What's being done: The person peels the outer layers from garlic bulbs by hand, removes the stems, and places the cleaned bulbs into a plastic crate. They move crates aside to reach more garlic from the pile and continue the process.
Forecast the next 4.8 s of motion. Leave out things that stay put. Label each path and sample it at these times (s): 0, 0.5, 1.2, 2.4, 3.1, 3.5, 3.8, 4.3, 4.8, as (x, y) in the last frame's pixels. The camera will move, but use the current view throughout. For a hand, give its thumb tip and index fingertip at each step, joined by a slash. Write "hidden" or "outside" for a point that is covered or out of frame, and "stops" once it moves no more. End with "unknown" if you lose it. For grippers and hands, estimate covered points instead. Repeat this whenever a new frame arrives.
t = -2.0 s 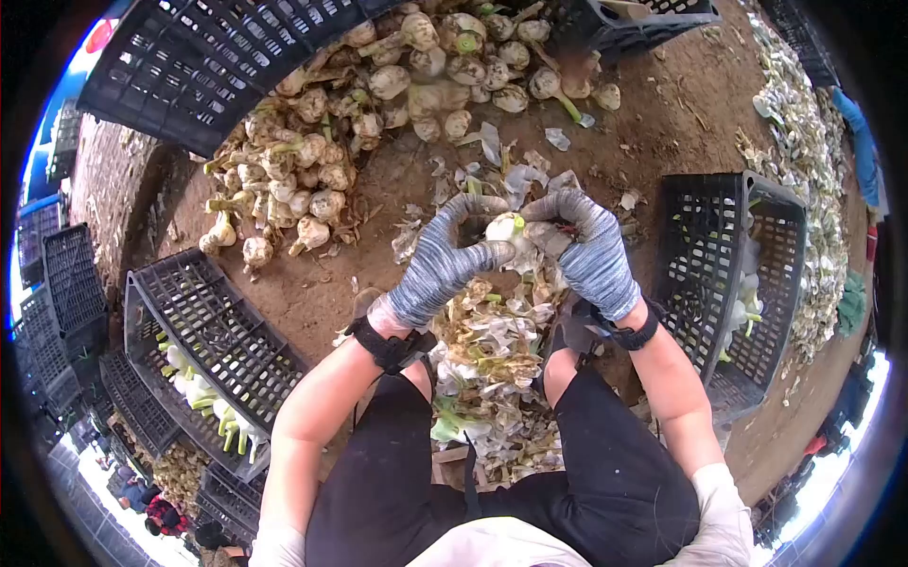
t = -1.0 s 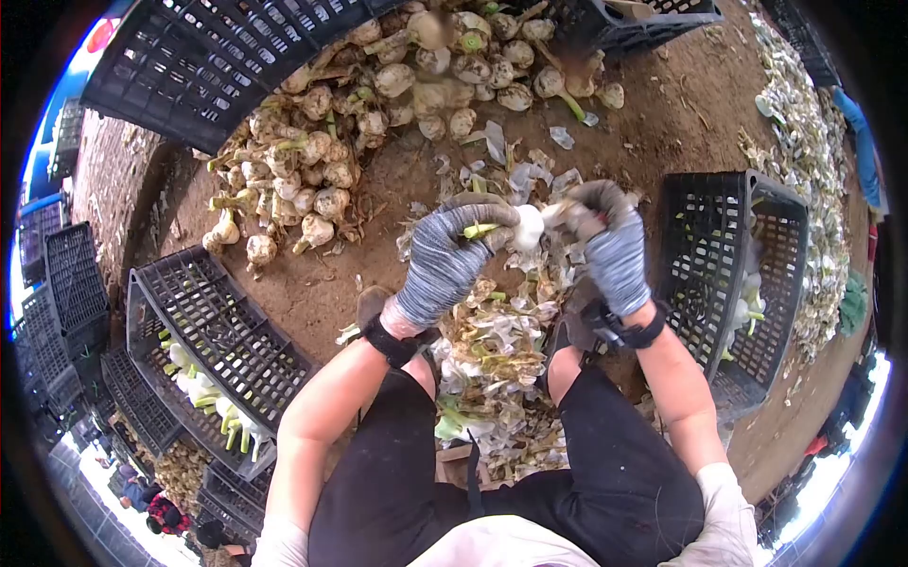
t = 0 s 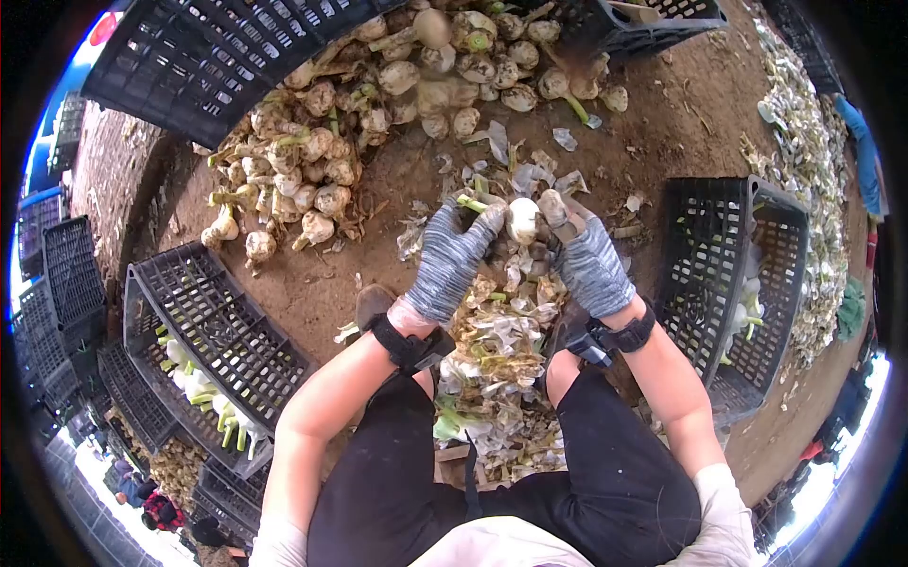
garlic bulb with thin green stem: (522, 218) (511, 208) (512, 216) (795, 296) hidden hidden hidden hidden hidden
garlic bulb with green stem: (583, 86) (583, 86) (583, 86) (583, 86) (543, 143) (508, 193) (502, 204) (472, 222) (477, 213)
garlic bulb with green stem: (614, 99) (614, 99) (614, 99) (614, 99) (597, 115) (576, 134) (579, 138) (585, 144) (585, 144)
small red-handled knife: hidden (551, 243) (553, 220) (748, 293) hidden hidden hidden hidden hidden
left hand: (493, 207)/(490, 202) (496, 206)/(491, 198) (487, 202)/(494, 207) (511, 254)/(496, 278) (510, 250)/(506, 241) (533, 227)/(508, 160) (523, 240)/(497, 167) (447, 178)/(492, 222) (493, 220)/(489, 200)
right hand: (546, 206)/(532, 206) (534, 224)/(540, 208) (518, 215)/(529, 202) (703, 241)/(670, 205) (640, 121)/(636, 116) (545, 174)/(537, 164) (531, 186)/(522, 175) (524, 236)/(518, 212) (533, 214)/(528, 198)

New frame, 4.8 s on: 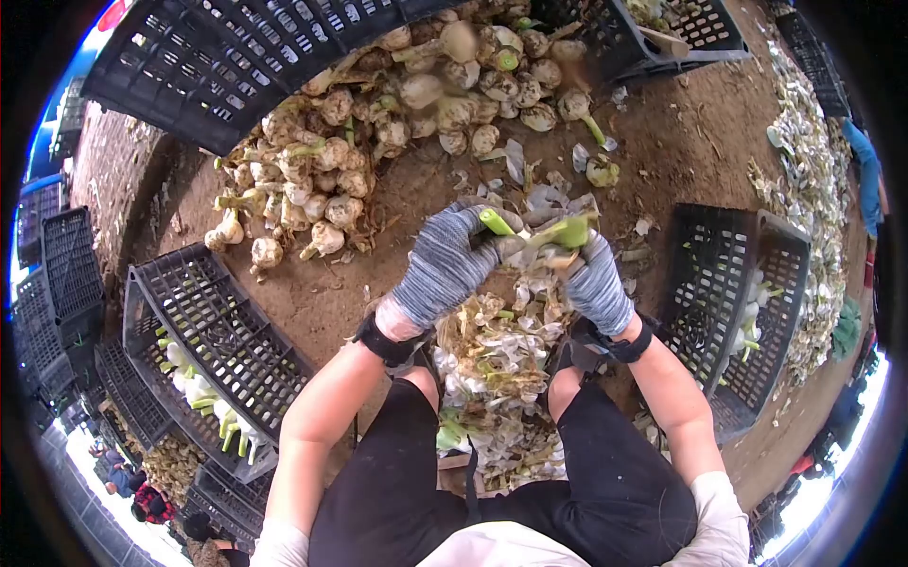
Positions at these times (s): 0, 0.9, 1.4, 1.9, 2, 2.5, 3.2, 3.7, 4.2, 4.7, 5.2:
garlic bulb with green stem: (499, 244) (502, 241) (518, 254) (511, 255) (512, 256) (511, 254) (493, 276) (495, 255) (480, 294) (498, 255) (491, 304)
garlic bulb with green stem: (603, 172) (603, 172) (603, 172) (603, 172) (603, 172) (603, 172) (602, 168) (532, 225) (527, 249) (531, 262) (544, 278)
small red-handled knife: hidden (596, 267) (555, 260) (571, 277) (556, 268) (552, 254) hidden hidden hidden hidden hidden
left hand: (514, 249)/(510, 229) (481, 219)/(481, 223) (511, 242)/(496, 236) (477, 224)/(485, 231) (478, 223)/(492, 231) (488, 223)/(486, 234) (504, 233)/(507, 225) (536, 258)/(518, 189) (492, 213)/(526, 250) (533, 255)/(523, 238) (515, 263)/(532, 243)
right hand: (552, 245)/(547, 227) (589, 253)/(593, 220) (538, 257)/(541, 238) (550, 281)/(548, 214) (537, 276)/(533, 228) (525, 258)/(533, 238) (597, 162)/(615, 157) (559, 218)/(548, 206) (574, 250)/(564, 231) (575, 249)/(562, 218) (528, 269)/(526, 249)

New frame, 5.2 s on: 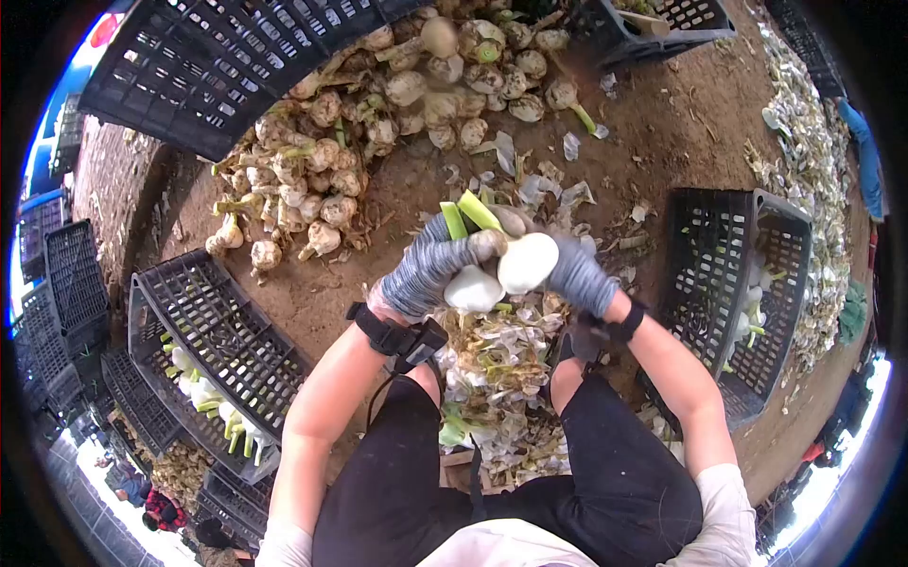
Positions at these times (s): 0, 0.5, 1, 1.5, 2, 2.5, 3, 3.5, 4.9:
garlic bulb with green stem: (472, 289) (471, 268) (533, 300) hidden hidden hidden hidden hidden hidden
garlic bulb with green stem: (528, 262) (497, 220) (478, 240) hidden hidden hidden hidden hidden hidden
garlic bulb with long green stem: (560, 94) (560, 94) (560, 94) (560, 94) (556, 109) (472, 217) (448, 216) (460, 229) (484, 250)
left hand: (498, 247)/(517, 229) (462, 206)/(482, 213) (444, 217)/(449, 205) (198, 403)/(168, 385) (443, 270)/(421, 204) (498, 251)/(474, 182) (416, 182)/(460, 202) (486, 231)/(454, 191) (448, 239)/(459, 237)
right hand: (521, 259)/(519, 239) (578, 251)/(581, 202) (542, 291)/(527, 267) (732, 191)/(708, 187) (576, 109)/(569, 119) (516, 217)/(511, 204) (495, 254)/(490, 227) (496, 259)/(495, 240) (552, 308)/(522, 315)

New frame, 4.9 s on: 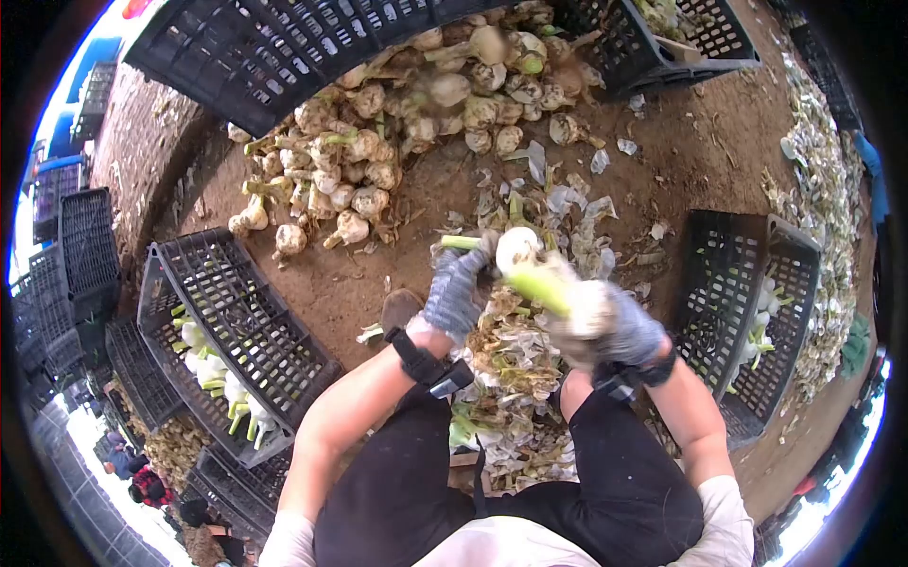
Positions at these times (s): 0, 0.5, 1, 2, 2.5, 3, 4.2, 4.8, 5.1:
garlic bulb with long green stem: (518, 249) (509, 258) (472, 258) hidden hidden hidden hidden hidden hidden
garlic bulb with pale split stem: (563, 129) (563, 129) (563, 129) (507, 233) (496, 243) (493, 242) (494, 274) (487, 252) (491, 271)
left hand: (480, 239)/(490, 238) (480, 239)/(489, 238) (432, 243)/(440, 236) (519, 274)/(489, 203) (509, 285)/(483, 215) (486, 269)/(481, 216) (468, 237)/(519, 273) (494, 257)/(473, 227) (464, 234)/(505, 263)
right hand: (582, 306)/(551, 313) (531, 262)/(539, 248) (539, 244)/(535, 240) (531, 225)/(527, 213) (521, 240)/(516, 223) (512, 240)/(506, 222) (539, 272)/(537, 243) (521, 259)/(516, 253) (524, 265)/(515, 255)

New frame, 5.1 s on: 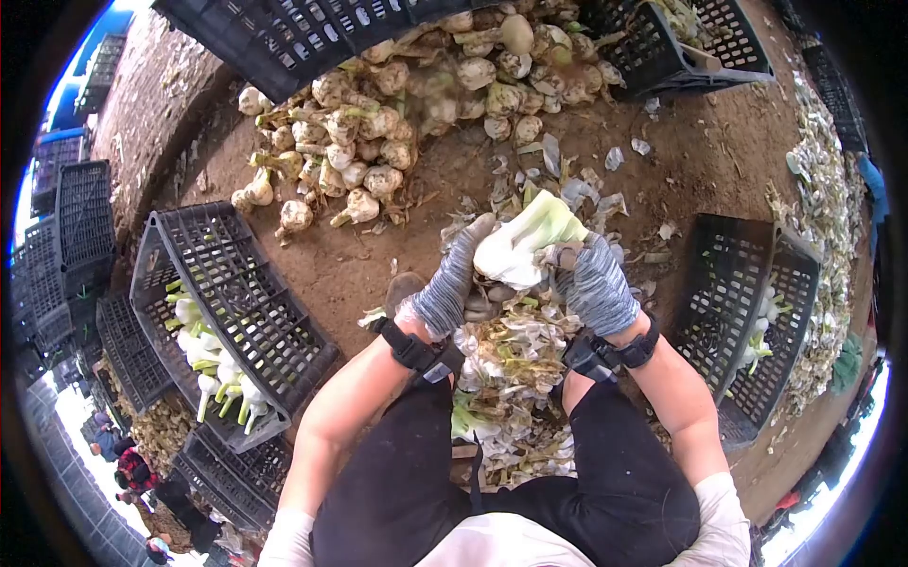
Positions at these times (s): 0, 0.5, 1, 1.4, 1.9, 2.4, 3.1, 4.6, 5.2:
garlic bulb with pale split stem: (504, 258) (506, 264) (526, 253) (506, 271) (497, 227) (504, 226) (536, 237) (639, 272) (764, 243)
left hand: (487, 214)/(524, 247) (495, 238)/(524, 248) (521, 246)/(517, 228) (477, 251)/(506, 227) (462, 230)/(487, 219) (478, 227)/(489, 227) (502, 233)/(508, 223) (604, 300)/(633, 272) (586, 313)/(592, 275)
right hand: (546, 249)/(536, 239) (573, 251)/(537, 233) (589, 243)/(570, 211) (599, 276)/(576, 268) (538, 253)/(542, 211) (532, 249)/(536, 207) (584, 234)/(570, 221) (667, 298)/(638, 237) (785, 261)/(765, 235)

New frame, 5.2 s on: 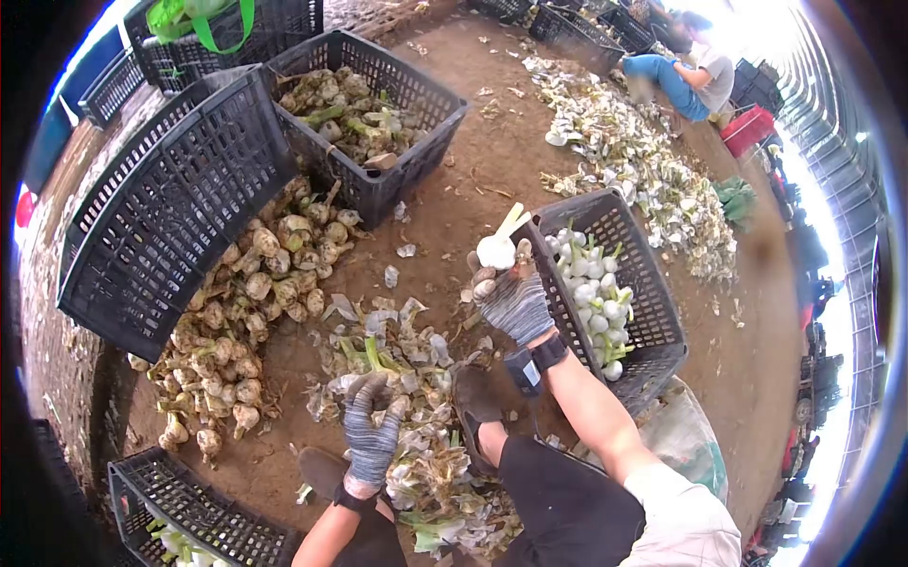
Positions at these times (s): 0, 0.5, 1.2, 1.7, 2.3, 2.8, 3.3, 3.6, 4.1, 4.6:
garlic bulb with pale split stem: (495, 251) (476, 268) outside hidden hidden hidden hidden hidden hidden hidden
left hand: (398, 404)/(381, 379) (371, 413)/(353, 390) outside outside outside outside outside outside (191, 555)/(180, 537) (150, 364)/(119, 353)
right hand: (526, 243)/(492, 245) (497, 257)/(469, 260) (353, 327)/(346, 305) (379, 384)/(374, 365) (464, 350)/(469, 321) (357, 438)/(355, 406) (513, 508)/(509, 497) (495, 462)/(502, 452) (165, 154)/(222, 176) (149, 143)/(158, 144)

